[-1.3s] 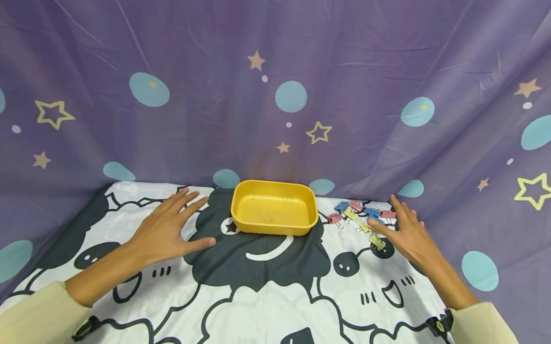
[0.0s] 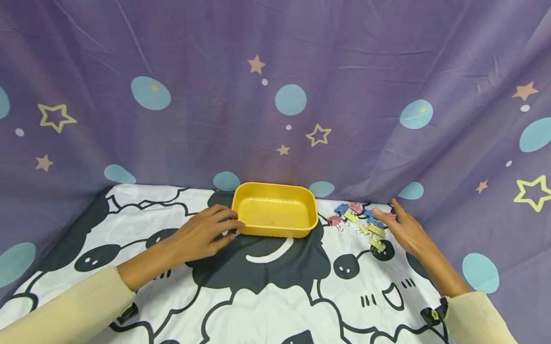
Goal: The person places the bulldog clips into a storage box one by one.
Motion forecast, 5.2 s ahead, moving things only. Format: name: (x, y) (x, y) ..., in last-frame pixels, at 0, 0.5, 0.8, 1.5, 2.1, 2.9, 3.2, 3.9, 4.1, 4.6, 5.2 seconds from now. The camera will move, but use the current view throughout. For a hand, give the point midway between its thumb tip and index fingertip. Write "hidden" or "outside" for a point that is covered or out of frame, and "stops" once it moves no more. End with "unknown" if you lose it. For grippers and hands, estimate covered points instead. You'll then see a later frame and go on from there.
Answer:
right hand: (380, 204) (382, 202) (382, 201) (383, 202) (387, 204) (386, 210) (385, 210) (388, 211) stops

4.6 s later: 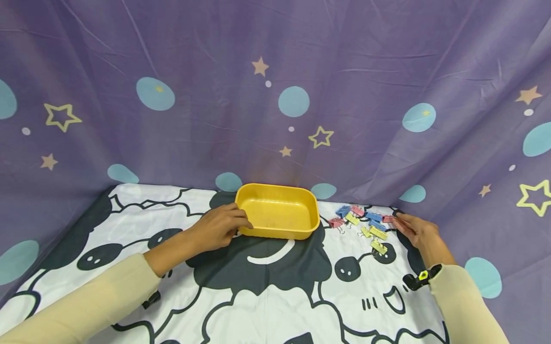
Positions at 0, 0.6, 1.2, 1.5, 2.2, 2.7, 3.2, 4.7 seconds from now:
pink bulldog clip: (388, 219) (389, 219) (392, 217) (391, 212) (372, 202) (353, 201) (337, 197) (290, 200)
right hand: (393, 215) (392, 216) (397, 216) (396, 212) (378, 200) (359, 197) (343, 193) (295, 195)

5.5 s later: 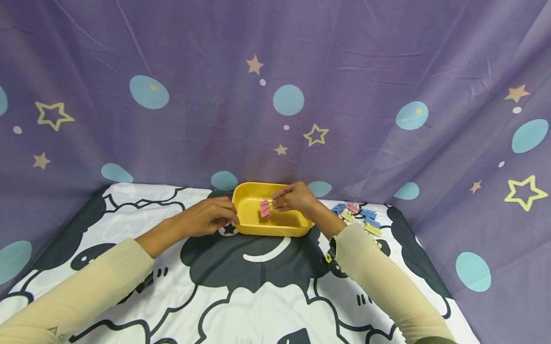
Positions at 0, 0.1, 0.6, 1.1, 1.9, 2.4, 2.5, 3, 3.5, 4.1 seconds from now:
pink bulldog clip: (265, 209) (263, 210) (247, 217) stops
right hand: (267, 201) (264, 201) (249, 207) (263, 206) (295, 194) (319, 200) (322, 204) (333, 220) (330, 219) (328, 208)

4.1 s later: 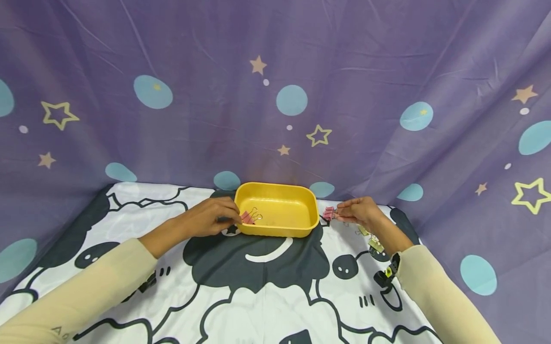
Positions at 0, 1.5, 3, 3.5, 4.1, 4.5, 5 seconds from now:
pink bulldog clip: (329, 213) (303, 197) (262, 218) (257, 221) stops
right hand: (331, 209) (306, 191) (261, 211) (268, 207) (284, 202) (296, 201) (314, 199)

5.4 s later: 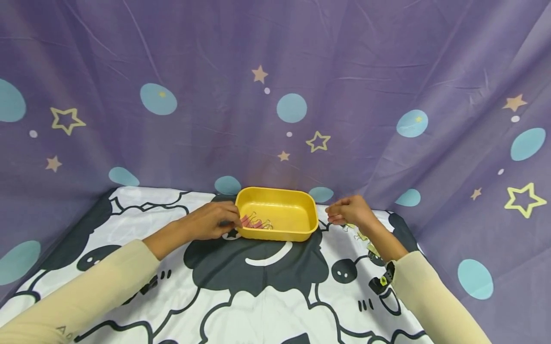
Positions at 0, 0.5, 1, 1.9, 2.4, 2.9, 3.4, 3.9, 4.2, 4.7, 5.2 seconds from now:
yellow bulldog clip: (374, 248) (374, 248) (374, 248) (374, 248) (372, 247) (370, 246) (369, 246) (367, 245) (368, 245) (367, 242) (361, 232)
right hand: (320, 211) (332, 217) (353, 229) (369, 249) (370, 249) (368, 250) (368, 249) (372, 248) (373, 245) (373, 240) (364, 231)

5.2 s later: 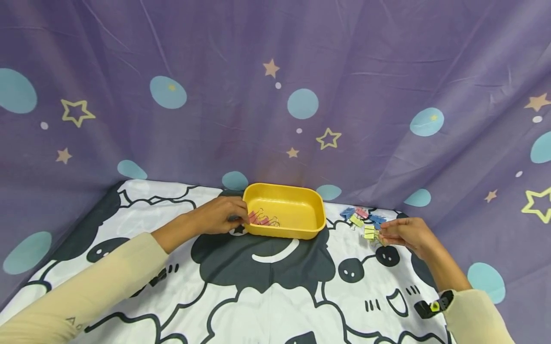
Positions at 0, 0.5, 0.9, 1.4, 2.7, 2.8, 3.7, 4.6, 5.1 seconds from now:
yellow bulldog clip: (370, 232) (356, 221) (346, 211) (331, 202) (297, 196) (294, 196) (277, 203) (262, 208) (262, 208)
right hand: (373, 231) (362, 218) (350, 207) (336, 198) (298, 189) (295, 190) (275, 196) (268, 195) (276, 194)

